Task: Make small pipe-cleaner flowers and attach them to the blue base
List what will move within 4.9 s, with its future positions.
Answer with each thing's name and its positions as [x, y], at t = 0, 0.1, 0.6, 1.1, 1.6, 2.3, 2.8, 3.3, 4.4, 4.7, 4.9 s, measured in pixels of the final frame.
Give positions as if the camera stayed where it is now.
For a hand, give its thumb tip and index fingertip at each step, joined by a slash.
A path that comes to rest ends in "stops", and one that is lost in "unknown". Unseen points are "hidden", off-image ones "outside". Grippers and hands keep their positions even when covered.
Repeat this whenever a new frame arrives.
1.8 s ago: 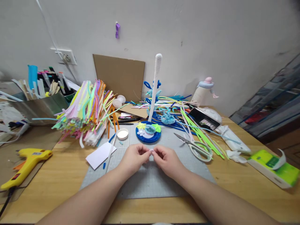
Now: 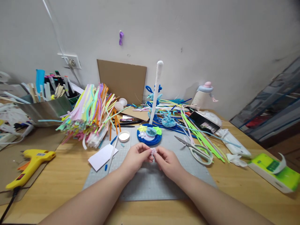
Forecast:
small pink pipe-cleaner flower: [153, 153] [153, 153] [153, 157] [153, 152] [154, 153] [153, 153] [153, 154] [153, 159] [149, 161] stops
left hand: [155, 150]/[151, 152] [156, 152]/[152, 154] [155, 157]/[152, 160] [153, 152]/[152, 154] [153, 154]/[155, 153] [156, 152]/[152, 153] [155, 153]/[152, 155] [151, 159]/[151, 162] [145, 146]/[146, 147] [145, 147]/[146, 149] [145, 148]/[147, 151]
right hand: [154, 153]/[153, 159] [154, 153]/[154, 160] [154, 158]/[157, 166] [155, 152]/[153, 153] [156, 154]/[154, 155] [154, 151]/[156, 157] [153, 154]/[152, 158] [154, 160]/[156, 165] [174, 105]/[171, 105] [165, 107]/[164, 105] [167, 108]/[166, 106]

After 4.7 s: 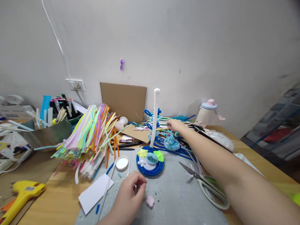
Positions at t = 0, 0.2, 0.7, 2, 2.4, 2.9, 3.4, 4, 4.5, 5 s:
long white pipe cleaner: hidden hidden hidden [166, 187] [174, 184] [186, 167] [199, 190] [196, 184] [201, 206] [196, 195]
left hand: [144, 184]/[146, 188] [145, 186]/[147, 189] [145, 188]/[148, 190] [136, 169]/[146, 178] [150, 189]/[151, 195] [149, 185]/[149, 189] [156, 196]/[157, 205] [156, 203]/[154, 203] [155, 197]/[153, 197] [152, 196]/[151, 196]
right hand: [167, 126]/[167, 124] [170, 127]/[170, 125] [172, 127]/[172, 124] [199, 184]/[202, 187] [203, 191]/[195, 174] outside/[199, 204] [161, 192]/[159, 196] [166, 200]/[161, 204] [159, 206]/[156, 211] [160, 205]/[156, 210]

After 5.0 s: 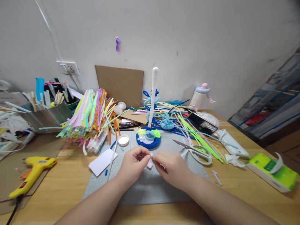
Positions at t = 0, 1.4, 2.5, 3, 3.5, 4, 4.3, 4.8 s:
long white pipe cleaner: [185, 152] [179, 163] [185, 191] hidden hidden hidden hidden hidden
left hand: [151, 156]/[150, 157] [149, 153]/[148, 155] [175, 180]/[176, 181] unknown
right hand: [156, 162]/[154, 166] [152, 166]/[149, 168] [181, 183]/[175, 183] unknown

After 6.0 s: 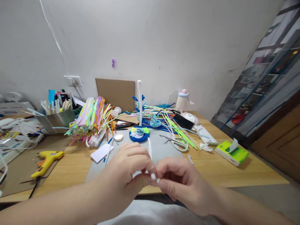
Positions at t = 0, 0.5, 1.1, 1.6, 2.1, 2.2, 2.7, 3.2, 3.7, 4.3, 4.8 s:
long white pipe cleaner: [150, 150] [165, 136] [156, 133] [148, 134] [144, 133] [135, 138] [149, 125] [153, 127] [163, 130] [176, 123] hidden
white-handled scissors: [175, 142] [175, 142] [175, 142] [173, 135] [174, 138] [174, 137] [181, 143] [183, 155] [187, 155] [189, 150] [184, 145]
left hand: [157, 175]/[154, 183] [165, 138]/[159, 135] [171, 141]/[170, 142] [164, 139]/[162, 144] [166, 144]/[164, 146] [163, 142]/[162, 143] [168, 135]/[166, 138] [171, 139]/[169, 143] [180, 142]/[174, 148] [187, 135]/[182, 137] [173, 134]/[170, 134]
right hand: [157, 184]/[159, 187] [177, 143]/[174, 142] [170, 143]/[170, 144] [178, 143]/[176, 141] [179, 145]/[180, 143] [179, 142]/[180, 142] [196, 156]/[175, 153] [180, 168]/[177, 165] [185, 164]/[182, 163] [181, 147]/[183, 154] [178, 139]/[184, 145]

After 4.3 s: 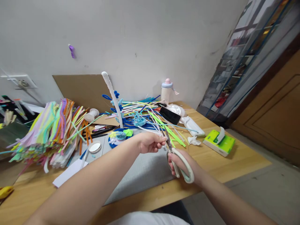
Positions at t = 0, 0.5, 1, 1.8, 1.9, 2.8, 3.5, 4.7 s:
white-handled scissors: [175, 156] [171, 146] [158, 140] stops
left hand: [170, 139]/[165, 141] [154, 140]/[151, 141] [103, 188]/[103, 191] [107, 193]/[108, 195] [107, 193]/[108, 195] [107, 199]/[103, 194] [110, 183]/[107, 184] [118, 161]/[115, 165]
right hand: [166, 153]/[169, 161] [163, 141]/[170, 147] [150, 174]/[143, 166] [167, 200]/[158, 181] [167, 200]/[158, 181] [168, 200]/[160, 184] [142, 170]/[139, 161] [119, 163]/[118, 164]

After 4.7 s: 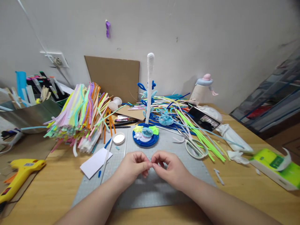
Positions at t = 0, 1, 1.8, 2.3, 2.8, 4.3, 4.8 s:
small white pipe-cleaner coil: [151, 164] [152, 166] [158, 164] [145, 181] [144, 198] [155, 170] [156, 166]
yellow hot glue gun: [22, 173] hidden [109, 183] [107, 174] [111, 166] [96, 178] outside
small brown cardboard piece: [20, 189] hidden [123, 206] [135, 181] [128, 186] [125, 175] [11, 176]
right hand: [153, 165]/[152, 165] [154, 167]/[155, 167] [155, 164]/[158, 165] [142, 182]/[147, 183] [142, 202]/[147, 198] [155, 172]/[152, 168] [156, 169]/[153, 167]

